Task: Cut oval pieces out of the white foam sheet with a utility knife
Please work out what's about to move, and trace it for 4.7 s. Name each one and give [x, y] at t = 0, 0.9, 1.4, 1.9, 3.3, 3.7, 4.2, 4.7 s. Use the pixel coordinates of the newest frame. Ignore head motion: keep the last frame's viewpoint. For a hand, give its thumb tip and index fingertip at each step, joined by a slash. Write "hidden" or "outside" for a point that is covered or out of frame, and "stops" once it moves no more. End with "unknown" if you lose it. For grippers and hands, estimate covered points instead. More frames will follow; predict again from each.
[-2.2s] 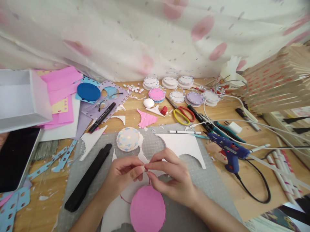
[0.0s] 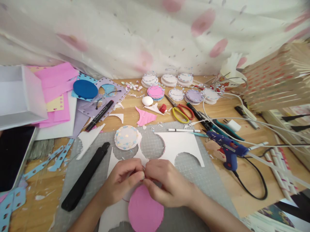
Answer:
pink-covered foam disc: [146, 209] [146, 209] [146, 209] [146, 209] [154, 181] [147, 177] stops
small white foam knob: [144, 169] hidden hidden [131, 159] [117, 204] [142, 182] [142, 175] [141, 180]
left hand: [144, 172]/[137, 183] [144, 174]/[141, 186] [145, 174]/[146, 182] [132, 160]/[133, 163] [116, 202]/[118, 207] [138, 182]/[139, 188] [138, 180]/[138, 175] [137, 182]/[144, 181]
right hand: [147, 180]/[154, 188] [150, 185]/[156, 186] [150, 178]/[156, 183] [166, 162]/[159, 163] [158, 183]/[158, 178] [156, 170]/[150, 159] [225, 176]/[233, 178] [221, 151]/[224, 149]

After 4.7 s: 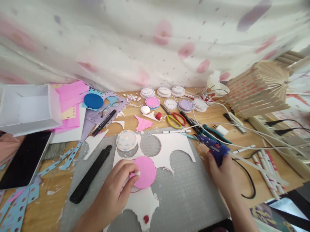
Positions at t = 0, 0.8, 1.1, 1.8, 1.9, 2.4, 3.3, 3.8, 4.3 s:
blue hot glue gun: [217, 148] [172, 165] [169, 164] [170, 166] stops
left hand: [134, 175]/[140, 174] [138, 206]/[150, 202] [138, 205]/[150, 201] [138, 205]/[151, 201] [138, 205]/[151, 200] [139, 206]/[151, 203] [138, 204]/[150, 202] [139, 205]/[150, 204] [138, 206]/[150, 205]
right hand: [209, 153]/[214, 151] [175, 172]/[174, 167] [176, 170]/[174, 166] [178, 172]/[175, 168] [178, 172]/[175, 168] [179, 172]/[175, 168] [179, 171]/[175, 167] [179, 171]/[176, 168] [179, 172]/[176, 170]

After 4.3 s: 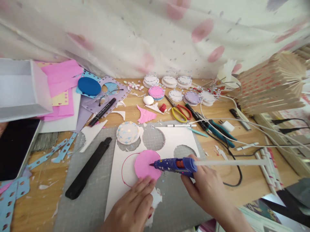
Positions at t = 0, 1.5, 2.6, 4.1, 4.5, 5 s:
pink-covered foam disc: [148, 167] [153, 169] [165, 161] [159, 156] stops
small white foam knob: hidden [143, 191] [145, 163] [157, 154] stops
blue hot glue gun: [179, 166] hidden [224, 152] stops
left hand: [141, 203]/[153, 201] [141, 192]/[146, 189] [148, 162]/[145, 159] [136, 162]/[132, 159] [128, 154]/[130, 155] [127, 153]/[130, 161]

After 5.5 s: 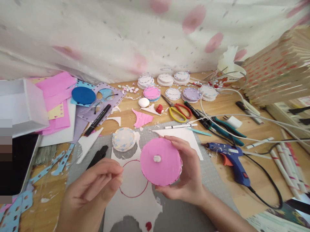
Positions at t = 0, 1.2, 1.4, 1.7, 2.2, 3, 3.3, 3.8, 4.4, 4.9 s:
pink-covered foam disc: [161, 162] [152, 177] [156, 171] [155, 170] [154, 170] [140, 178] [141, 176] [142, 175] [141, 176] [140, 172]
small white foam knob: [157, 159] [152, 176] [156, 171] [154, 170] [153, 170] [143, 182] [142, 181] [142, 181] [142, 181] [141, 170]
right hand: [154, 189]/[172, 144] [150, 220]/[169, 157] [154, 214]/[172, 154] [155, 210]/[171, 153] [156, 210]/[169, 152] [146, 204]/[150, 157] [146, 201]/[151, 158] [146, 202]/[151, 158] [144, 200]/[152, 154] [146, 207]/[147, 154]

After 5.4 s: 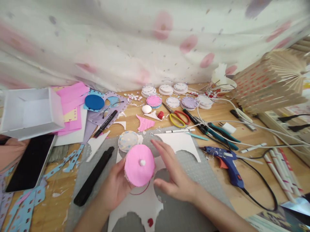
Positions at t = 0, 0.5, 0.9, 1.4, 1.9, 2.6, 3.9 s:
pink-covered foam disc: [139, 166] [141, 167] [141, 167] [141, 174] [141, 171] [142, 168] [145, 172]
small white foam knob: [142, 162] [145, 165] [145, 165] [146, 170] [147, 173] [147, 165] [150, 168]
left hand: [126, 155]/[141, 155] [136, 172]/[138, 147] [135, 176]/[139, 149] [130, 183]/[140, 151] unknown
right hand: [151, 183]/[149, 146] [149, 168]/[146, 165] [150, 170]/[146, 168] [150, 175]/[148, 166] [151, 177]/[147, 173] [152, 169]/[147, 164] [153, 167]/[153, 171]

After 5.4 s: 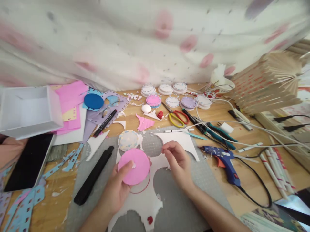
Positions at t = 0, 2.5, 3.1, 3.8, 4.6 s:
pink-covered foam disc: [134, 167] [119, 189] [125, 170] [129, 177] [130, 177]
small white foam knob: [133, 165] [123, 185] [128, 167] [131, 174] [132, 174]
blue hot glue gun: [223, 157] hidden hidden [169, 161] [166, 164]
left hand: [133, 162]/[136, 153] [107, 182]/[119, 170] [112, 173]/[125, 152] [114, 192]/[130, 155] [117, 193]/[131, 155]

